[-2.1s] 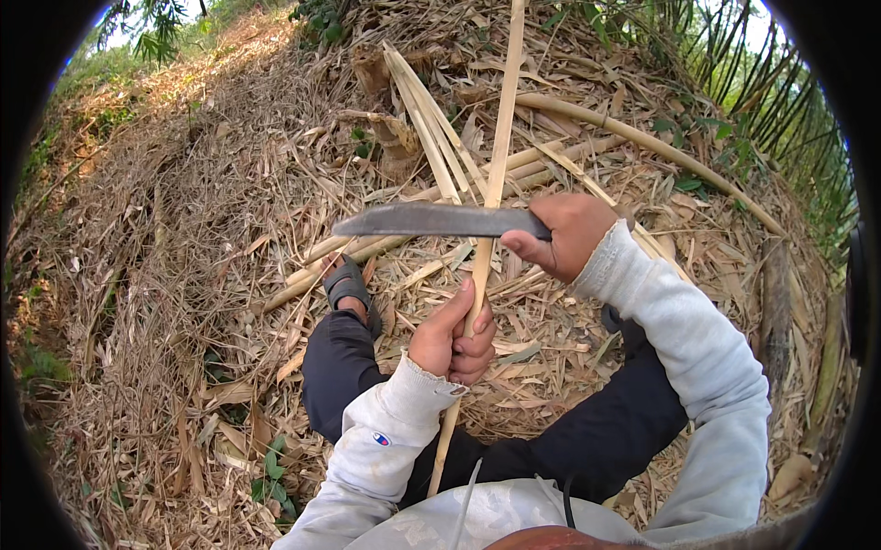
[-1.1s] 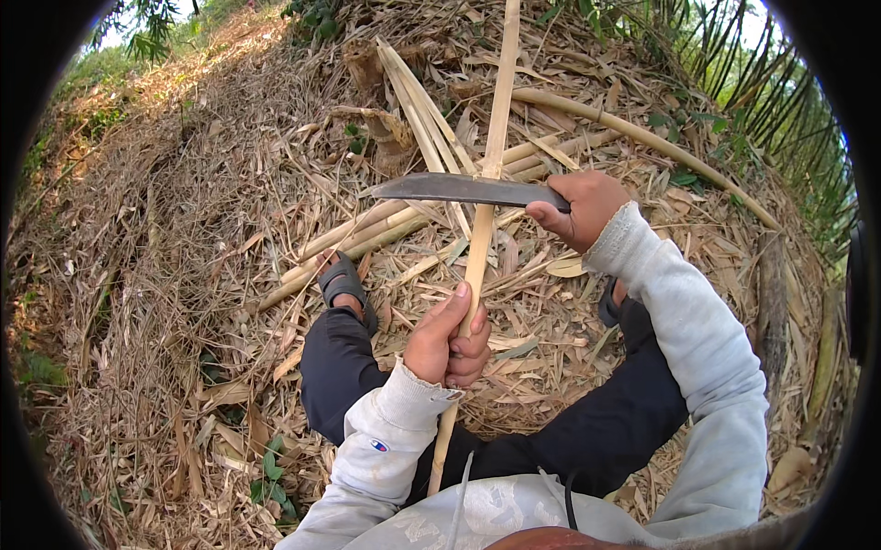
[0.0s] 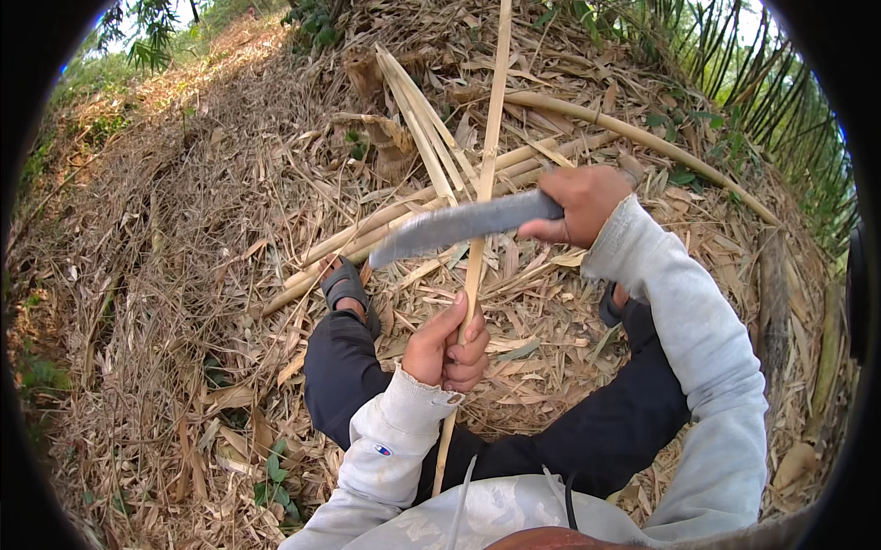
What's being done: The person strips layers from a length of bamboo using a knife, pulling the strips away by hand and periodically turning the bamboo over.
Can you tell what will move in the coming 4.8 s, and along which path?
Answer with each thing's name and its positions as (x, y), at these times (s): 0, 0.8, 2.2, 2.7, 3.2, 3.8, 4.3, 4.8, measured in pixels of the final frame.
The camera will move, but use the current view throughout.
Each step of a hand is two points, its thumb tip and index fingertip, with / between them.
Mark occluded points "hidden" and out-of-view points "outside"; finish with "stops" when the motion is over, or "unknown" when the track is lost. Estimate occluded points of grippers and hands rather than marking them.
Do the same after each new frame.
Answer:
large steel knife with wooden handle: (496, 216) (523, 172) (486, 243) (484, 198) (467, 197) (458, 259) (483, 159) (527, 110)
long flat bamboo strip: (476, 250) (499, 242) (487, 270) (478, 272) (462, 222) (468, 229) (466, 239) (496, 234)
left hand: (453, 291)/(466, 332) (473, 303)/(483, 343) (484, 306)/(479, 339) (470, 302)/(487, 324) (436, 197)/(477, 231) (439, 238)/(469, 263) (444, 247)/(467, 263) (471, 247)/(497, 268)
right hand: (525, 217)/(565, 197) (556, 173)/(586, 179) (505, 262)/(540, 244) (483, 232)/(499, 250) (494, 235)/(526, 236) (479, 269)/(525, 238) (496, 210)/(538, 207) (545, 162)/(572, 177)

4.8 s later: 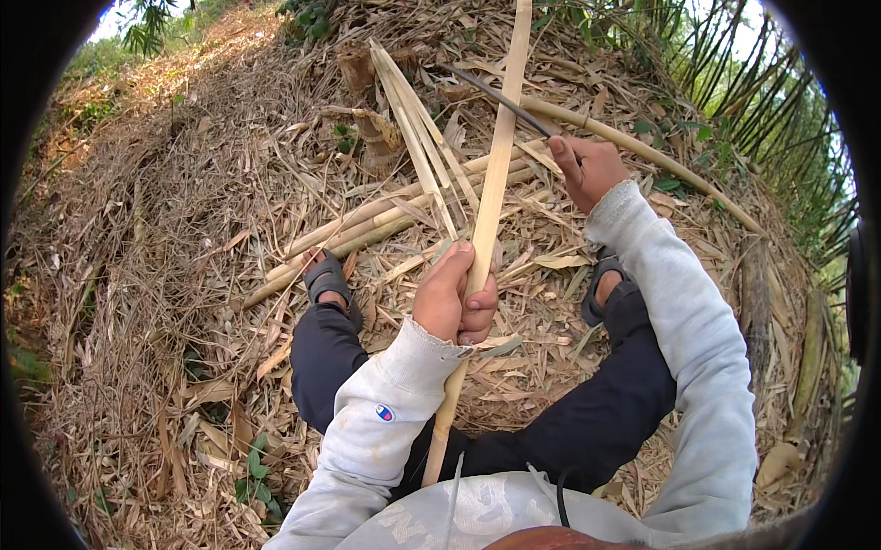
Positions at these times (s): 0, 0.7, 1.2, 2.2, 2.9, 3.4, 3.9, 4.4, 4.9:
large steel knife with wooden handle: (520, 111) (500, 243) (535, 156) (607, 122) (476, 162) (472, 173) (409, 288) (426, 329) (421, 313)
long flat bamboo strip: (486, 231) (507, 212) (504, 241) (394, 224) hidden (80, 387) (363, 349) (455, 339) (443, 325)
left hand: (461, 244)/(486, 265) (467, 296)/(484, 321) (456, 344)/(471, 370) (376, 300)/(398, 326) unknown
right hand: (537, 163)/(561, 179) (530, 232)/(564, 210) (551, 184)/(578, 197) (582, 120)/(601, 170) (453, 243)/(496, 251) (463, 255)/(484, 202) (454, 360)/(469, 327) (461, 342)/(478, 320) (450, 327)/(463, 310)

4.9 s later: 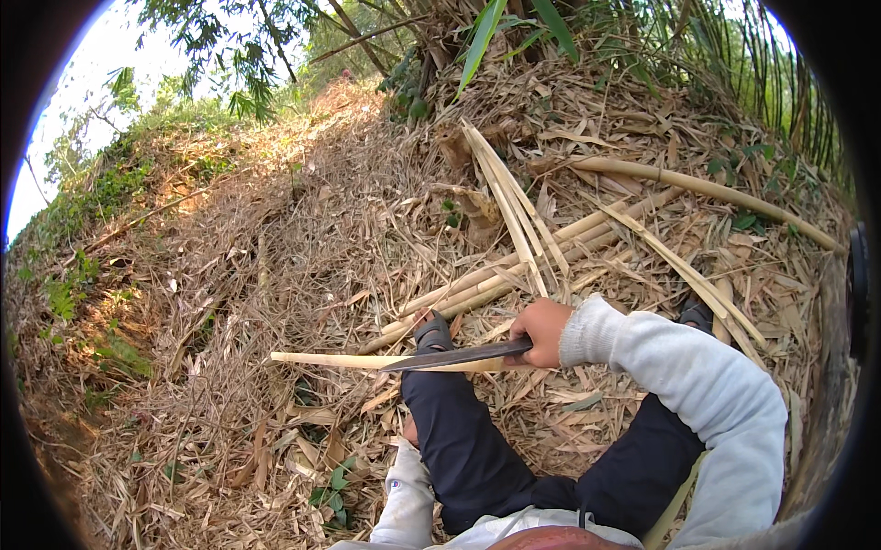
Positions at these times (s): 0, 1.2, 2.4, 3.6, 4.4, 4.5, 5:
large steel knife with wooden handle: (489, 352) (525, 300) (596, 200) (587, 201) (544, 224) (536, 233) (548, 225)
long flat bamboo strip: (507, 363) (520, 362) (553, 286) (549, 282) (534, 285) (533, 283) (531, 300)
left hand: (429, 405)/(427, 401) (384, 414)/(370, 406) (518, 327)/(553, 347) (536, 370)/(542, 371) (445, 318)/(456, 317) (429, 314)/(449, 306) (505, 336)/(525, 377)
right hand: (511, 364)/(525, 352) (573, 299)/(563, 284) (563, 229)/(577, 239) (558, 234)/(563, 240) (535, 279)/(545, 290) (530, 291)/(541, 297) (535, 269)/(552, 280)

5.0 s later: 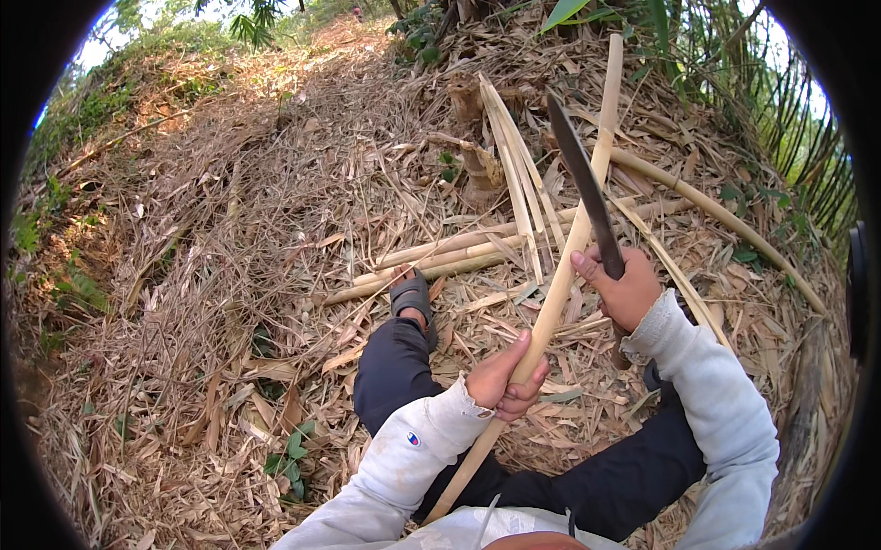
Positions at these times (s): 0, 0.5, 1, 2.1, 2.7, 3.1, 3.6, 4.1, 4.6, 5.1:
large steel knife with wooden handle: (596, 213) (507, 316) (511, 296) (624, 191) (581, 282) (621, 286) (564, 437) (606, 404) (657, 351) (634, 295)
long flat bamboo strip: (559, 291) (533, 285) (553, 277) (588, 288) (591, 261) (531, 275) (546, 362) (551, 296) (567, 253) (543, 255)
left hand: (519, 325)/(535, 376) (501, 325)/(530, 347) (528, 281)/(553, 299) (559, 311)/(572, 345) (558, 312)/(568, 345) (535, 248)/(545, 272) (555, 346)/(552, 373) (561, 258)/(573, 299) (579, 182)/(595, 201) (542, 191)/(558, 204)
right hand: (574, 259)/(584, 274) (526, 333)/(565, 327) (531, 325)/(580, 305) (625, 239)/(657, 264) (590, 292)/(629, 290) (627, 320)/(630, 352) (563, 458)/(552, 453) (598, 426)/(596, 403) (645, 384)/(645, 374) (628, 358)/(625, 337)

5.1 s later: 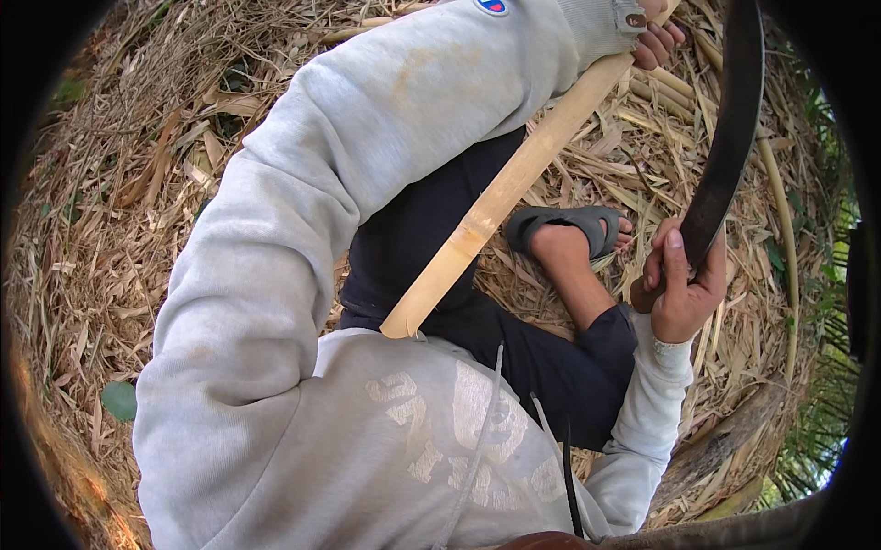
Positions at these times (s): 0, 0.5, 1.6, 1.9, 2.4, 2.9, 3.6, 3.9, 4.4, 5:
large steel knife with wooden handle: (721, 172) (674, 203) (715, 227) (676, 181) (598, 190) (647, 172) (645, 176) (629, 177) (613, 180) (614, 187)
long flat bamboo strip: (619, 62) (625, 90) (721, 186) (716, 168) (710, 161) (712, 164) (710, 162) (701, 164) (705, 157) (705, 156)
left hand: (654, 5)/(668, 29) (667, 24)/(675, 48) (641, 268)/(611, 282) (637, 210)/(629, 244) (624, 208)/(606, 240) (628, 209)/(608, 238) (629, 204)/(608, 231) (617, 214)/(595, 228) (610, 210)/(591, 212) (608, 208)/(583, 215)
right hand: (674, 233)/(683, 208) (618, 247)/(633, 213) (682, 211)/(686, 204) (655, 234)/(659, 215) (629, 242)/(649, 225) (644, 231)/(656, 219) (648, 232)/(657, 222) (632, 241)/(644, 231) (634, 237)/(641, 231) (642, 238)/(647, 229)

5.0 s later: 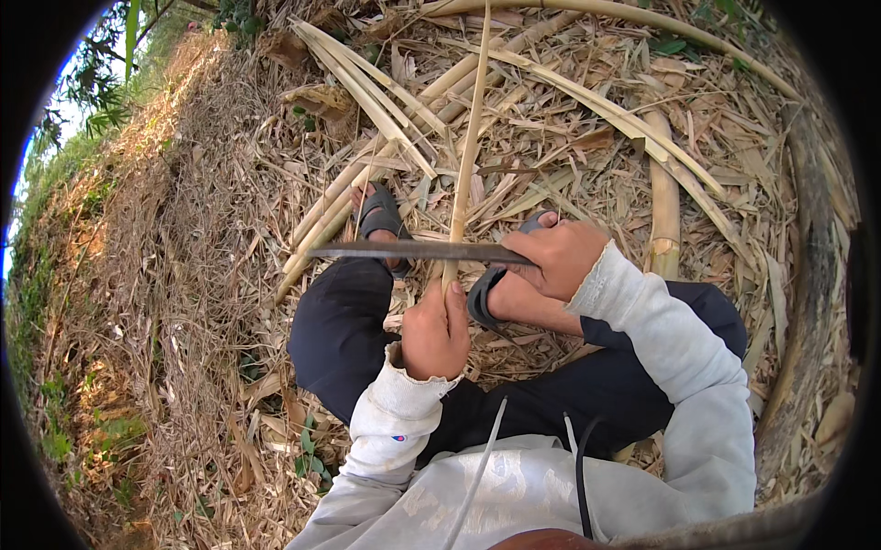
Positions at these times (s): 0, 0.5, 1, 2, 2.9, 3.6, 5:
large steel knife with wooden handle: (461, 252) (501, 189) (455, 255) (502, 257) (456, 222) (451, 292) (498, 195)
long flat bamboo strip: (472, 137) (467, 159) (435, 207) (487, 197) (482, 124) (487, 161) (450, 146)
left hand: (456, 285)/(458, 301) (438, 316)/(440, 334) (402, 382)/(412, 402) (458, 355)/(461, 358) (441, 220)/(487, 244) (465, 272)/(489, 286) (439, 269)/(460, 279)
right hand: (523, 249)/(522, 236) (542, 227)/(530, 211) (522, 263)/(506, 243) (476, 308)/(487, 295) (511, 265)/(516, 223) (508, 297)/(522, 249) (530, 223)/(555, 198)

